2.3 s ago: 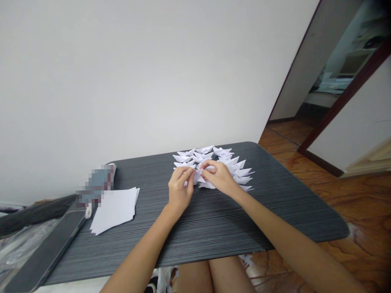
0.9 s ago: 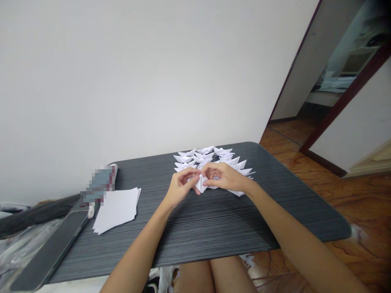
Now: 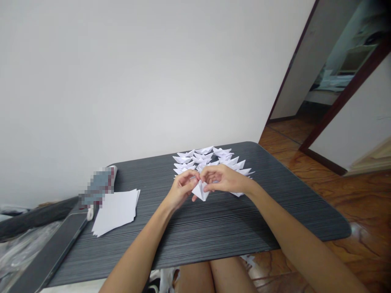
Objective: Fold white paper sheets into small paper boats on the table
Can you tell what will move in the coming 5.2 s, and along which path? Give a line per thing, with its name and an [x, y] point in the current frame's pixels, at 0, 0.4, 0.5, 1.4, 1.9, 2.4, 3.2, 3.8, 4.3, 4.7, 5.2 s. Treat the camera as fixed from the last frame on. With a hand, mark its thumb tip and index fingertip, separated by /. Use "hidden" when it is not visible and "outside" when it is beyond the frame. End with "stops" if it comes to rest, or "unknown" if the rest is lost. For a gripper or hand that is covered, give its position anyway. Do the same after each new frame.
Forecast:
white paper boat being folded: [200, 190] [202, 184] [201, 180] [196, 181] [198, 180] [197, 180] [198, 180] [199, 176] stops
left hand: [199, 181]/[200, 180] [199, 180]/[201, 178] [201, 180]/[201, 179] [196, 181]/[200, 177] [197, 180]/[198, 178] [194, 178]/[196, 179] [189, 175]/[192, 177] [192, 176]/[198, 176] [197, 183]/[200, 182] [197, 181]/[200, 176] [197, 181]/[201, 180]
right hand: [205, 193]/[204, 184] [205, 186]/[203, 180] [204, 184]/[203, 181] [201, 183]/[200, 183] [201, 183]/[202, 184] [201, 183]/[201, 183] [204, 177]/[195, 174] [207, 172]/[201, 174] [206, 177]/[202, 178] [205, 178]/[202, 181] [205, 178]/[203, 181]

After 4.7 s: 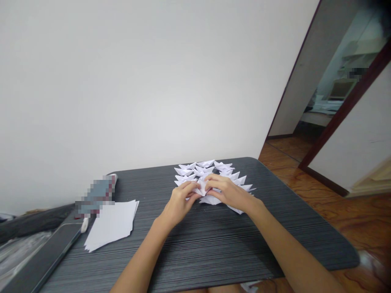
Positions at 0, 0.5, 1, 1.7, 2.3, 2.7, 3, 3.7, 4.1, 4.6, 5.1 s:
white paper boat being folded: [202, 188] [202, 188] [201, 185] [202, 184] [201, 184] [199, 182] [196, 181] [197, 181] [197, 183] stops
left hand: [199, 195]/[203, 190] [200, 195]/[204, 195] [199, 192]/[201, 193] [199, 190]/[199, 190] [192, 192]/[197, 189] [194, 190]/[196, 189] [195, 190]/[185, 174] [196, 188]/[193, 178] [192, 184]/[192, 182] [193, 187]/[193, 181] [196, 192]/[199, 187]
right hand: [207, 193]/[205, 196] [207, 192]/[205, 196] [208, 191]/[207, 193] [205, 187]/[206, 187] [211, 189]/[205, 188] [207, 185]/[206, 186] [207, 185]/[204, 185] [208, 185]/[205, 187] [205, 185]/[205, 185] [208, 187]/[205, 187] [208, 193]/[203, 192]

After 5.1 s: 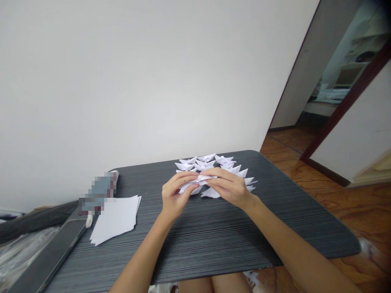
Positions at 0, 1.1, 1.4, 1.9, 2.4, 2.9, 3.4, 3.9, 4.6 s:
white paper boat being folded: [199, 180] [199, 181] [199, 182] [198, 183] [199, 184] [202, 183] [206, 185] [202, 183] [199, 185]
left hand: [197, 186]/[200, 181] [202, 185]/[199, 178] [202, 185]/[200, 179] [204, 190]/[200, 180] [202, 185]/[200, 181] [204, 187]/[204, 179] [201, 185]/[203, 185] [207, 189]/[205, 193] [207, 190]/[204, 196]
right hand: [210, 186]/[204, 186] [204, 181]/[209, 182] [203, 181]/[210, 180] [204, 182]/[206, 180] [204, 184]/[205, 183] [205, 184]/[206, 185] [206, 186]/[206, 185] [203, 188]/[200, 179] [201, 181]/[206, 188]

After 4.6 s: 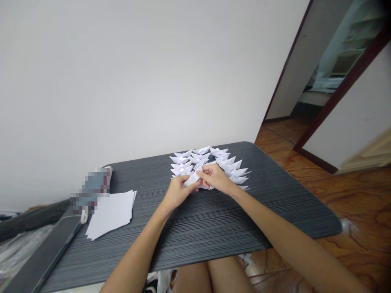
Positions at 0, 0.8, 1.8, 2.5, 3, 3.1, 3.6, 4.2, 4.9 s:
white paper boat being folded: [193, 178] [197, 176] [196, 166] [190, 168] [191, 171] [190, 171] [183, 202] [182, 194] [182, 194]
left hand: [201, 182]/[198, 189] [199, 179]/[197, 188] [189, 173]/[189, 166] [182, 171]/[181, 168] [183, 174]/[187, 174] [183, 174]/[187, 175] [173, 200]/[174, 204] [168, 191]/[176, 185] [166, 182]/[171, 177]
right hand: [195, 174]/[200, 181] [200, 165]/[204, 181] [203, 159]/[204, 168] [204, 165]/[199, 166] [202, 169]/[198, 173] [201, 171]/[197, 175] [199, 185]/[197, 189] [193, 181]/[194, 184] [201, 168]/[203, 171]

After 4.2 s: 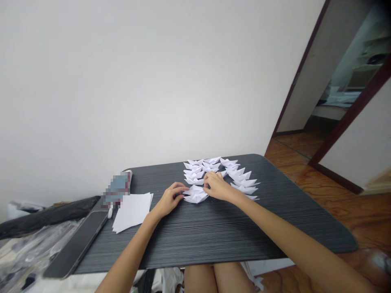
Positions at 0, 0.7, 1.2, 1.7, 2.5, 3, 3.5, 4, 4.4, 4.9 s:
white paper boat: hidden [246, 199] [246, 199] [246, 199] [246, 199] [246, 199] [247, 194] [248, 190] [247, 195] [247, 195]
left hand: [184, 195]/[190, 190] [182, 186]/[186, 183] [190, 195]/[193, 196] [185, 194]/[190, 189] [214, 193]/[217, 182] [216, 189]/[219, 187] [226, 214]/[230, 218] [211, 219]/[215, 221] [140, 223]/[144, 212] [142, 224]/[145, 219]
right hand: [205, 187]/[207, 190] [214, 176]/[215, 178] [267, 185]/[264, 186] [268, 204]/[261, 201] [233, 190]/[230, 192] [233, 184]/[231, 187] [250, 202]/[246, 193] [255, 194]/[249, 190] [282, 213]/[277, 204] [279, 219]/[274, 211]

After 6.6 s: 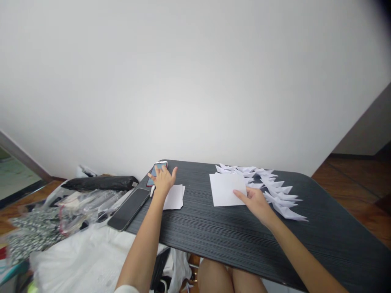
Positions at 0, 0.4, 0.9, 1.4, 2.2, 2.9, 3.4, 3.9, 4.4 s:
white paper sheet: [229, 189] [240, 179] [237, 182] [246, 183] [244, 189] [246, 198] [250, 179] [251, 189] [250, 188]
left hand: [176, 168]/[167, 169] [205, 162]/[209, 165] [223, 175]/[229, 175] [243, 192]/[247, 174] [245, 183]/[243, 177] [244, 184]/[244, 183] [248, 186]/[244, 177] [245, 186]/[243, 178] [242, 180]/[241, 183]
right hand: [233, 191]/[231, 194] [246, 181]/[242, 183] [245, 181]/[241, 181] [247, 179]/[243, 180] [251, 178]/[249, 177] [251, 185]/[255, 189] [262, 175]/[268, 178] [248, 181]/[244, 179] [247, 179]/[242, 176]

